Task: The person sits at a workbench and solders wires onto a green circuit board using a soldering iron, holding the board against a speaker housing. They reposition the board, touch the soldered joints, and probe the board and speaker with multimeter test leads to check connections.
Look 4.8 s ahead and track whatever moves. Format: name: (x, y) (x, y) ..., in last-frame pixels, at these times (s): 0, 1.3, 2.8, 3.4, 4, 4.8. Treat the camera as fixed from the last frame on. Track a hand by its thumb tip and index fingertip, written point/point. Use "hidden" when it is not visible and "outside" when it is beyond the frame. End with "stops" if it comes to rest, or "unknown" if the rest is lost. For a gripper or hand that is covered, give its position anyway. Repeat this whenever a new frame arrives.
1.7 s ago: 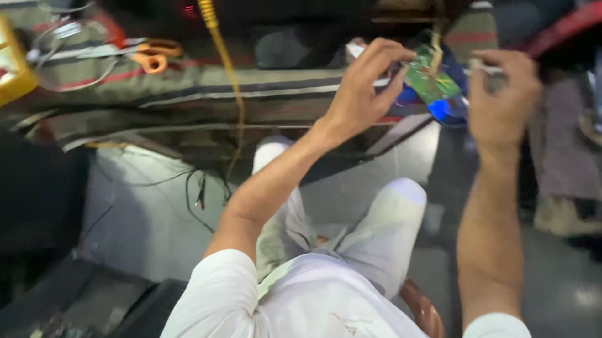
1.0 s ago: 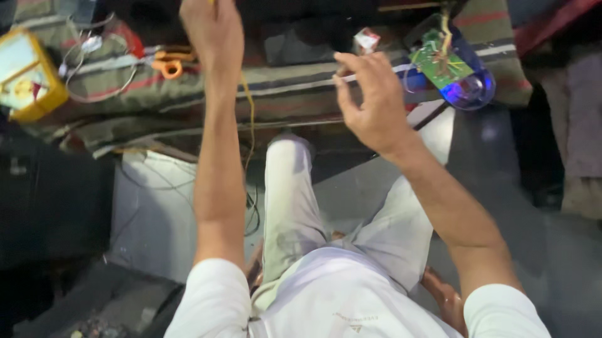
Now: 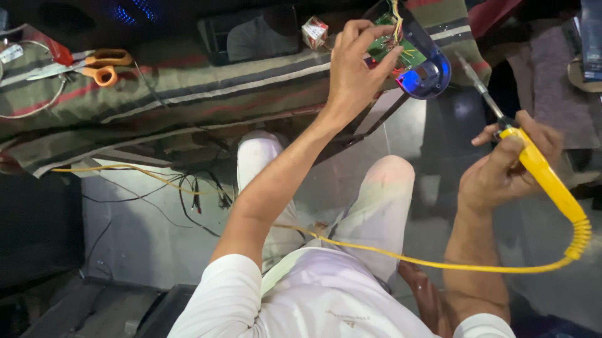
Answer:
yellow soldering iron: (523, 150) (447, 128) (447, 126) (447, 122) (433, 51) (432, 56)
green circuit board: (397, 45) (412, 54) (413, 55) (415, 55) (402, 48) (410, 45)
left hand: (398, 52)/(391, 30) (408, 41)/(406, 34) (407, 40)/(407, 33) (406, 37)/(405, 31) (409, 41)/(408, 31) (416, 37)/(409, 32)
right hand: (515, 135)/(524, 118) (439, 120)/(432, 116) (437, 117)/(428, 112) (439, 110)/(437, 106) (422, 42)/(419, 27) (435, 46)/(433, 35)

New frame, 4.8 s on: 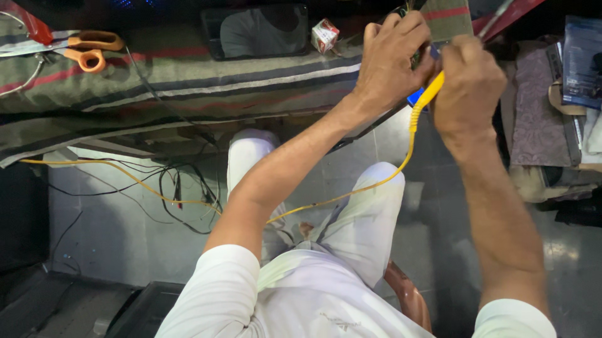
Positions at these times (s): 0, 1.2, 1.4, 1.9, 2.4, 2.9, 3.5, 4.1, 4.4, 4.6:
yellow soldering iron: (444, 75) (479, 159) (480, 160) (460, 180) (490, 115) (455, 157) (449, 161) stops
left hand: (431, 54)/(424, 49) (405, 72)/(409, 61) (410, 73)/(413, 62) (418, 66)/(422, 56) (419, 57)/(423, 48) stops
right hand: (448, 66)/(447, 54) (462, 145)/(472, 132) (466, 151)/(475, 133) (453, 163)/(449, 147) (469, 100)/(468, 94) (449, 141)/(465, 124) (442, 144)/(448, 134) stops

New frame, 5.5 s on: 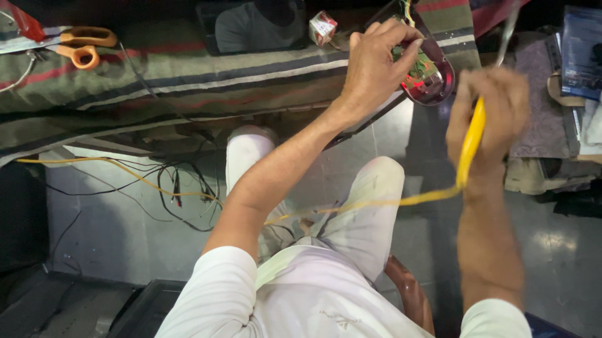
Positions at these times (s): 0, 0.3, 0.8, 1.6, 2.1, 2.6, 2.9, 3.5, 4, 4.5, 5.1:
yellow soldering iron: (480, 111) (456, 63) (434, 74) (447, 79) (478, 106) (475, 71) (465, 72) (462, 75) (462, 76) (456, 75) (455, 76)
green circuit board: (417, 60) (414, 63) (410, 57) (421, 70) (419, 68) (421, 67) stops
left hand: (419, 46)/(420, 41) (423, 50)/(425, 40) (425, 46)/(423, 40) (425, 44)/(423, 38) (420, 51)/(420, 47) (428, 51)/(427, 47) (426, 57)/(425, 51) (424, 60)/(423, 56) (424, 59)/(424, 53) stops
right hand: (461, 89)/(466, 80) (440, 57)/(442, 40) (434, 56)/(435, 42) (456, 67)/(459, 59) (470, 94)/(474, 85) (451, 67)/(453, 51) (443, 71)/(447, 52) (438, 70)/(441, 59) (441, 66)/(445, 63) (438, 64)/(442, 58) (439, 60)/(442, 57)

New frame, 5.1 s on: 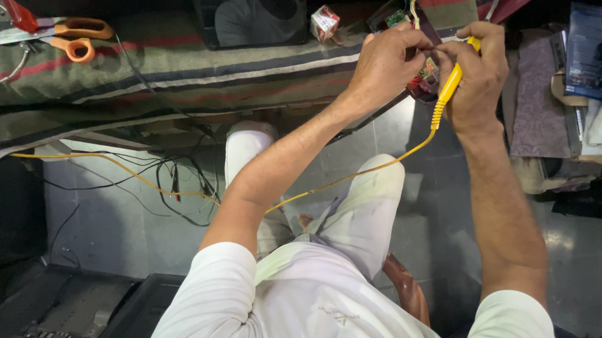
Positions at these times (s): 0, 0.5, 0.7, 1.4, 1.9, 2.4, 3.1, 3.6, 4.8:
yellow soldering iron: (457, 71) (457, 69) (473, 68) (461, 63) (456, 65) (455, 67) (467, 50) (457, 56) (466, 63)
left hand: (427, 55)/(428, 47) (428, 59)/(429, 49) (428, 55)/(427, 49) (429, 52)/(427, 47) (431, 53)/(429, 48) (428, 57)/(431, 45) (431, 45)/(434, 33) (430, 44)/(430, 35) (432, 51)/(431, 43)
right hand: (441, 55)/(444, 51) (445, 51)/(449, 51) (457, 53)/(456, 47) (444, 54)/(443, 45) (445, 58)/(444, 47) (445, 58)/(449, 50) (451, 56)/(446, 45) (458, 47)/(454, 44) (451, 47)/(452, 41)

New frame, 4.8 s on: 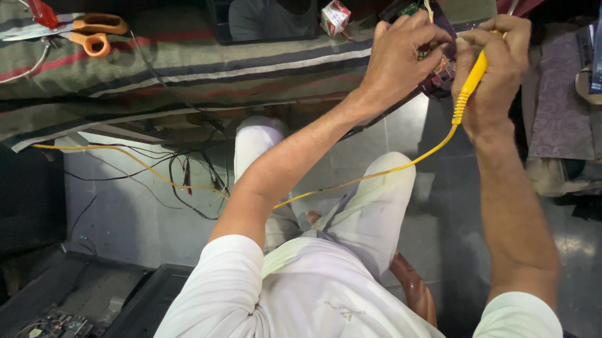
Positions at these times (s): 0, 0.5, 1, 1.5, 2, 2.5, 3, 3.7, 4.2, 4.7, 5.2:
yellow soldering iron: (481, 64) (477, 64) (470, 61) (519, 67) (577, 115) (552, 121) (521, 109) (523, 105) stops
small red and white box: (335, 18) (335, 18) (335, 18) (335, 18) (335, 18) (339, 15) (410, 61) (425, 69) stops
green circuit board: (436, 62) (435, 62) (429, 59) (431, 58) (420, 51) (420, 51) (431, 51) stops
left hand: (445, 50)/(445, 43) (445, 49)/(445, 43) (446, 54)/(446, 44) (443, 54)/(445, 40) (369, 44)/(364, 13) (347, 25)/(348, 10) (423, 62)/(431, 46) (448, 67)/(448, 58) stops
right hand: (465, 46)/(467, 41) (466, 48)/(465, 43) (460, 47)/(466, 45) (508, 57)/(510, 39) (569, 116)/(553, 114) (572, 137)/(558, 122) (550, 114)/(541, 111) (552, 107)/(544, 106) (550, 107)/(542, 107) (549, 105)/(540, 107) (548, 106)/(537, 108)

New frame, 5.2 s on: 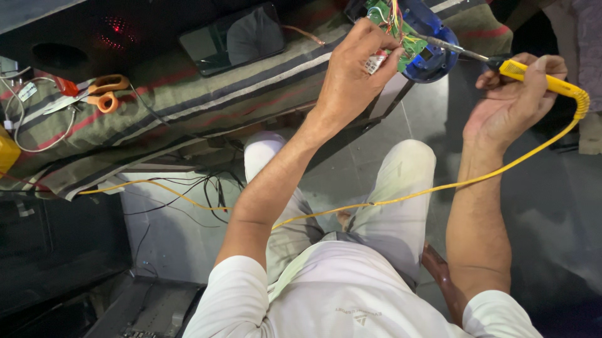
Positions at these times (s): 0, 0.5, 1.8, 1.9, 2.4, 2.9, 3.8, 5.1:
yellow soldering iron: (513, 69) (512, 69) (506, 72) (506, 71) (507, 74) (511, 81) stops
right hand: (544, 65)/(534, 69) (545, 64)/(531, 71) (544, 67)/(526, 71) (546, 66)/(519, 76) (549, 67)/(517, 79) (554, 81)/(528, 86) (547, 82)/(527, 85) (546, 84)/(532, 85)

